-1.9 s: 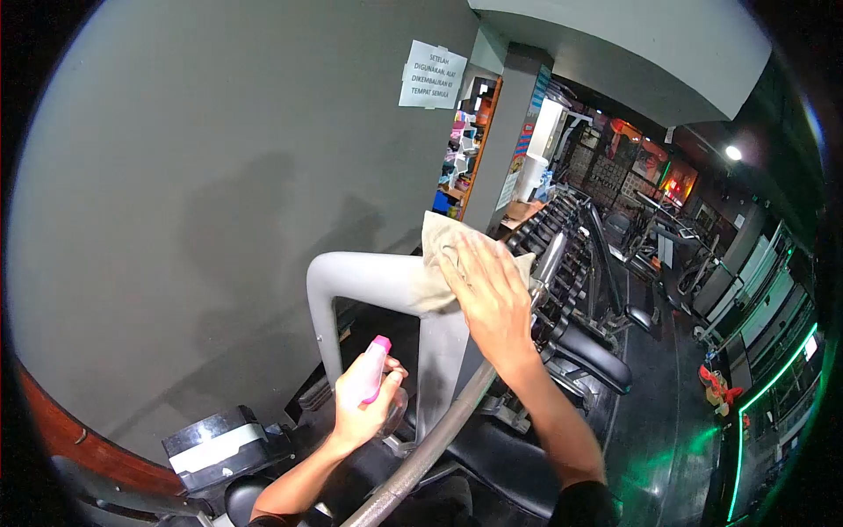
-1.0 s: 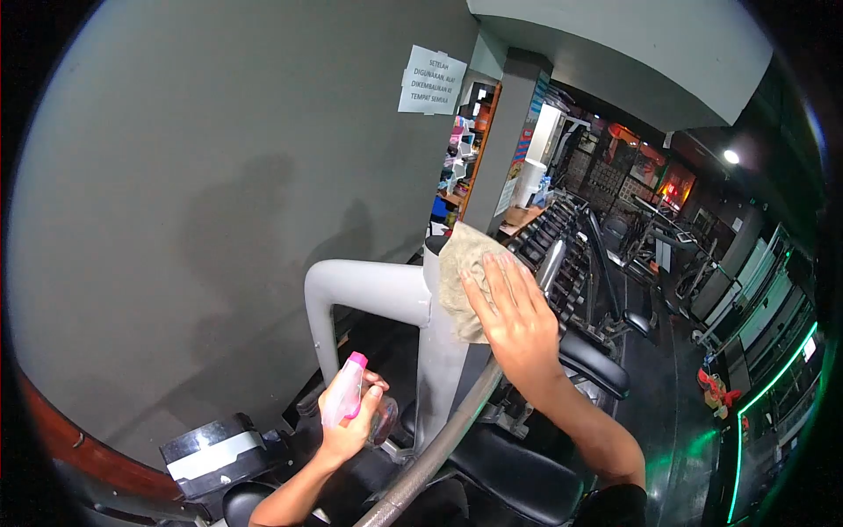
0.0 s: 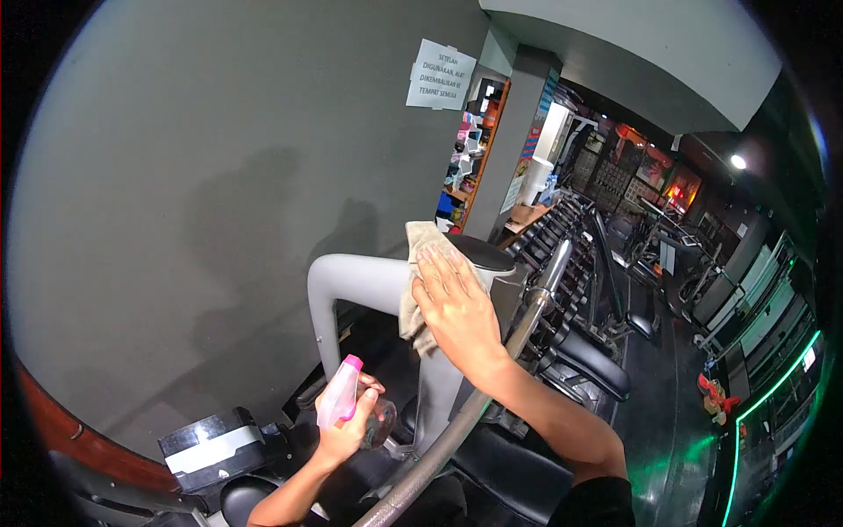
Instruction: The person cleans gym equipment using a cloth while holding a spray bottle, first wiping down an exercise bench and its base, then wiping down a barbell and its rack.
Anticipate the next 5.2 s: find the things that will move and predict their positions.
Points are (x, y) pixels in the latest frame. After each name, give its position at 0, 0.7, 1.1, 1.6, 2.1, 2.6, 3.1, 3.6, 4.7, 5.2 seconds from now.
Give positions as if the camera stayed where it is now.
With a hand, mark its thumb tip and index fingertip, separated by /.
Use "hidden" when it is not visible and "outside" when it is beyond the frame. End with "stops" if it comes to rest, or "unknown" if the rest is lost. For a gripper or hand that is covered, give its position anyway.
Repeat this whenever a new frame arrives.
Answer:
beige cloth: (429, 279) (480, 343) (474, 289) (441, 273) (491, 322) (506, 315) (532, 362) (515, 276) (504, 371) (485, 362)
right hand: (436, 305)/(422, 277) (510, 322)/(489, 302) (510, 294)/(486, 261) (463, 237)/(427, 228) (527, 353)/(496, 329) (530, 333)/(516, 304) (566, 357)/(555, 336) (533, 298)/(518, 261) (533, 380)/(515, 356) (514, 381)/(493, 364)

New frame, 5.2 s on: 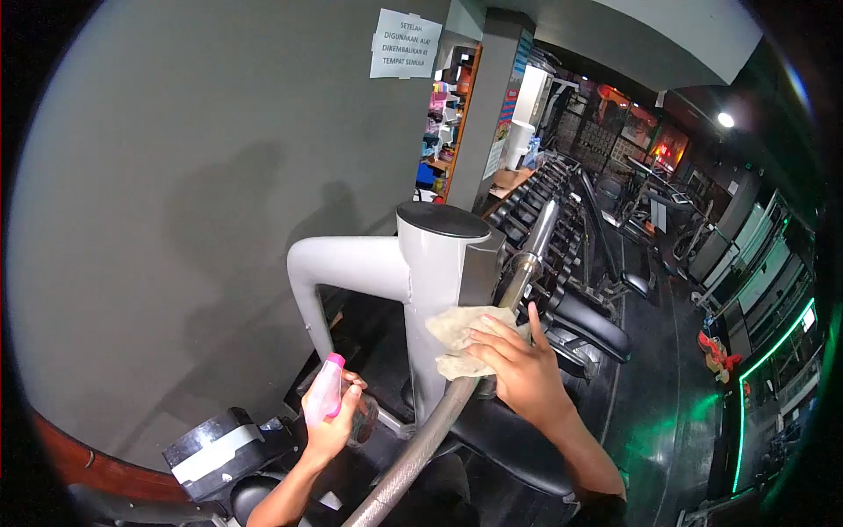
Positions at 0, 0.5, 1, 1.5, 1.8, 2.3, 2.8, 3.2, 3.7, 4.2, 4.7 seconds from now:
beige cloth: (468, 340) (424, 309) (411, 350) (421, 374) (387, 346) (433, 334) (464, 337) (550, 368) (480, 418) (421, 356) (419, 405)
clear spray bottle with pink nozzle: (340, 399) (343, 394) (326, 395) (326, 393) (324, 392) (322, 388) (339, 392) (394, 471) outside outside outside
left hand: (357, 387)/(353, 378) (367, 387)/(362, 378) (344, 384)/(340, 374) (344, 381)/(339, 370) (342, 380)/(338, 370) (342, 376)/(338, 365) (374, 381)/(374, 366) (426, 442)/(419, 418) outside outside outside
right hand: (501, 358)/(477, 342) (460, 309)/(445, 288) (423, 357)/(410, 343) (421, 372)/(411, 369) (405, 348)/(396, 336) (449, 332)/(442, 324) (510, 339)/(501, 313) (568, 371)/(554, 357) (480, 424)/(479, 406) (430, 382)/(418, 363) (419, 405)/(410, 390)

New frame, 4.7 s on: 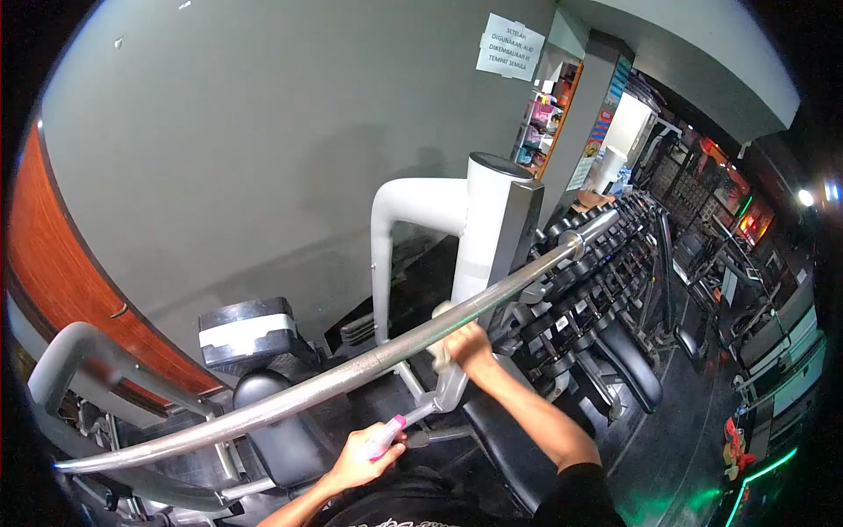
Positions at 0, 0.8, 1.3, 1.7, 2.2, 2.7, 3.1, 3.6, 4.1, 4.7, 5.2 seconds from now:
beige cloth: (444, 337) (446, 388) (459, 338) (458, 369) (467, 339) (510, 369) (516, 285) (485, 325) (569, 264) (567, 297) (534, 296)
clear spray bottle with pink nozzle: (383, 441) (379, 459) (411, 447) (408, 453) (405, 448) (404, 447) (416, 442) (411, 444) (405, 442) (378, 449) (397, 439)
left hand: (404, 449)/(403, 440) (401, 464)/(400, 455) (431, 452)/(429, 443) (426, 450)/(426, 441) (421, 441)/(421, 434) (421, 440)/(420, 433) (433, 436)/(433, 430) (427, 439)/(427, 432) (421, 435)/(421, 428) (395, 441)/(395, 434) (415, 432)/(413, 425)
right hand: (444, 337)/(441, 320) (439, 378)/(443, 370) (465, 351)/(463, 331) (463, 374)/(458, 362) (467, 356)/(465, 337) (531, 365)/(533, 346) (511, 324)/(521, 288) (477, 350)/(488, 314) (563, 305)/(569, 277) (592, 275)/(583, 266) (555, 288)/(539, 279)

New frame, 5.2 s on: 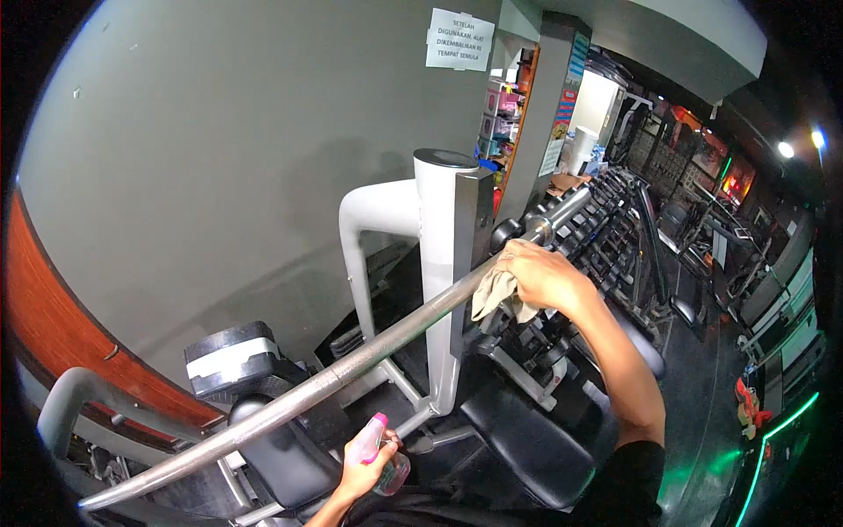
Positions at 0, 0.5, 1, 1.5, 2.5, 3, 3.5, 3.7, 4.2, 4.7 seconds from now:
beige cloth: (501, 290) (509, 250) (475, 346) (442, 300) (454, 308) (449, 289) (438, 280) (449, 304) (464, 251) (444, 363)
left hand: (395, 443)/(393, 436) (393, 443)/(391, 434) (406, 440)/(401, 428) (398, 443)/(394, 433) (391, 445)/(385, 434) (399, 444)/(395, 434) (398, 445)/(394, 434) (393, 448)/(388, 436) (381, 452)/(377, 443) (391, 450)/(387, 440)
right hand: (522, 279)/(504, 271) (528, 255)/(516, 221) (496, 339)/(505, 320) (472, 284)/(468, 254) (468, 329)/(461, 306) (449, 294)/(445, 275) (444, 291)/(442, 269) (458, 321)/(455, 303) (463, 282)/(465, 259) (470, 328)/(455, 324)

